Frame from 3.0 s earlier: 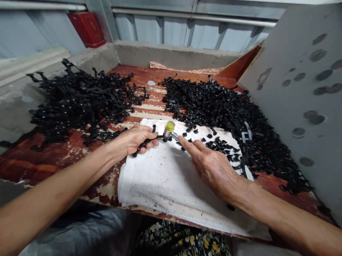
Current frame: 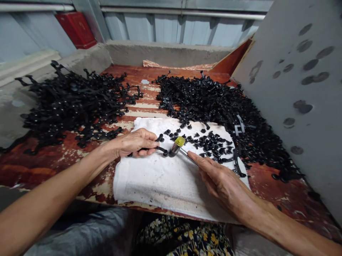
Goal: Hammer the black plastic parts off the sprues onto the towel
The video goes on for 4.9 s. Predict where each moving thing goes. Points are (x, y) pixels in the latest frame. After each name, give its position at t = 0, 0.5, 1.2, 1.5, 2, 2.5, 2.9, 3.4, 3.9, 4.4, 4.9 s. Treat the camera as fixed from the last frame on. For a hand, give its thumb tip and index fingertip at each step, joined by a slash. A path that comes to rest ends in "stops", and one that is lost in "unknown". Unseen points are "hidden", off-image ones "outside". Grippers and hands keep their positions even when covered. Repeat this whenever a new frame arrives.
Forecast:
small mallet with yellow and black head: (185, 153) (185, 153) (180, 122) (181, 124) (184, 132) (204, 145) (200, 159) (209, 162) (215, 165) stops
black plastic cross-linked piece: (156, 146) (155, 147) (154, 147) (153, 147) (160, 156) (179, 150) (177, 163) (164, 157) (165, 155) stops
left hand: (165, 147)/(150, 150) (164, 147)/(150, 150) (160, 149)/(149, 148) (160, 150)/(148, 148) (165, 160)/(151, 164) (173, 157)/(167, 157) (190, 156)/(180, 155) (177, 148)/(170, 154) (175, 147)/(173, 153) (171, 146)/(172, 152) (171, 145)/(172, 154)
right hand: (205, 172)/(187, 154) (205, 171)/(188, 154) (196, 147)/(180, 124) (194, 148)/(178, 126) (179, 143)/(175, 140) (193, 147)/(197, 150) (192, 166)/(194, 172) (205, 168)/(204, 179) (212, 171)/(209, 179) (210, 171)/(208, 177) (210, 170)/(208, 180)

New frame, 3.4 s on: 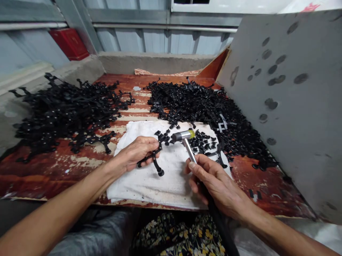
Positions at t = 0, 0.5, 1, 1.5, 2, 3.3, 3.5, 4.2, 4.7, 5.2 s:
small mallet with yellow and black head: (191, 155) (197, 157) (196, 156) (196, 156) (179, 137) (178, 146) (186, 142) (183, 143) (184, 145) (184, 147)
black plastic cross-linked piece: (153, 154) (154, 153) (155, 152) (155, 153) (154, 153) (167, 167) (164, 155) (146, 138) (145, 132) (144, 130)
left hand: (165, 146)/(159, 151) (164, 146)/(162, 151) (160, 145)/(161, 150) (161, 145)/(161, 152) (159, 144)/(158, 150) (169, 161)/(166, 165) (163, 150)/(158, 151) (151, 135)/(144, 135) (148, 129)/(145, 130) (146, 128)/(142, 127)
right hand: (187, 160)/(188, 170) (193, 162)/(193, 170) (192, 162)/(192, 169) (192, 162)/(193, 172) (199, 157)/(181, 138) (176, 153)/(178, 155) (179, 147)/(183, 148) (178, 148)/(183, 151) (179, 150)/(185, 154) (179, 151)/(183, 156)

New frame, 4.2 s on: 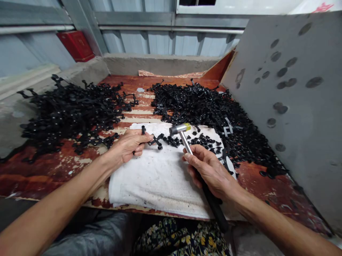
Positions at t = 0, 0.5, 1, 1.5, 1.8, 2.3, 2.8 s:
small mallet with yellow and black head: (188, 148) (189, 150) (189, 152) (188, 152) (188, 152) (178, 136) (167, 122)
black plastic cross-linked piece: (150, 141) (149, 135) stops
left hand: (155, 138)/(147, 138) (151, 132)/(149, 133) (150, 131)/(146, 130) (150, 132)/(144, 130) (150, 131)/(144, 130) (149, 132)/(147, 132) (151, 131)/(148, 130)
right hand: (183, 153)/(187, 156) (184, 155)/(189, 159) (184, 156)/(188, 161) (184, 156)/(187, 163) (184, 157)/(186, 163) (184, 146)/(173, 130) (180, 141)/(168, 122)

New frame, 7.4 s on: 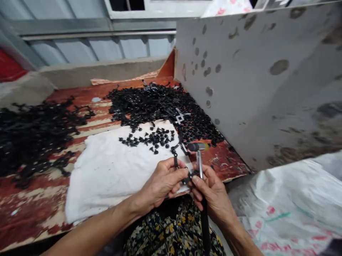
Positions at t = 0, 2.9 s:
black plastic cross-linked piece: (183, 174) (121, 157)
left hand: (194, 169)/(184, 169) (124, 156)/(126, 150)

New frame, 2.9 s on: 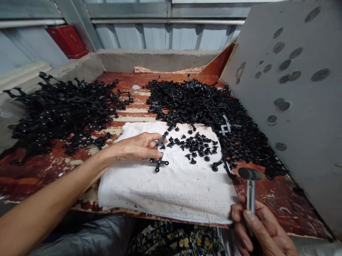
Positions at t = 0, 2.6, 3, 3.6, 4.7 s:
black plastic cross-linked piece: (159, 155) (152, 159) (143, 162) (145, 159) (146, 159)
left hand: (165, 156)/(164, 148) (158, 160)/(162, 149) (152, 161)/(146, 154) (150, 156)/(144, 154) (149, 156)/(144, 154)

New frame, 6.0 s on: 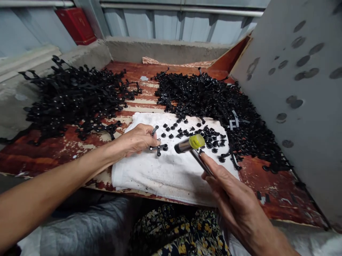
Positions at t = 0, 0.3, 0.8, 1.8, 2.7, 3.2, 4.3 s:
small mallet with yellow and black head: (203, 164) (176, 147) (197, 143) (199, 140) (200, 148) (200, 148) (177, 128)
black plastic cross-linked piece: (156, 144) (156, 144) (157, 144) (157, 143) (148, 129) (149, 131) (152, 128)
left hand: (161, 143)/(157, 140) (161, 143)/(156, 141) (160, 142)/(157, 140) (160, 142)/(157, 140) (158, 127)/(149, 124) stops
right hand: (212, 185)/(203, 154) (205, 171)/(180, 147) (205, 169)/(190, 141) (205, 165)/(190, 137) (202, 156)/(197, 141) (202, 156)/(197, 141) (193, 147)/(178, 128)

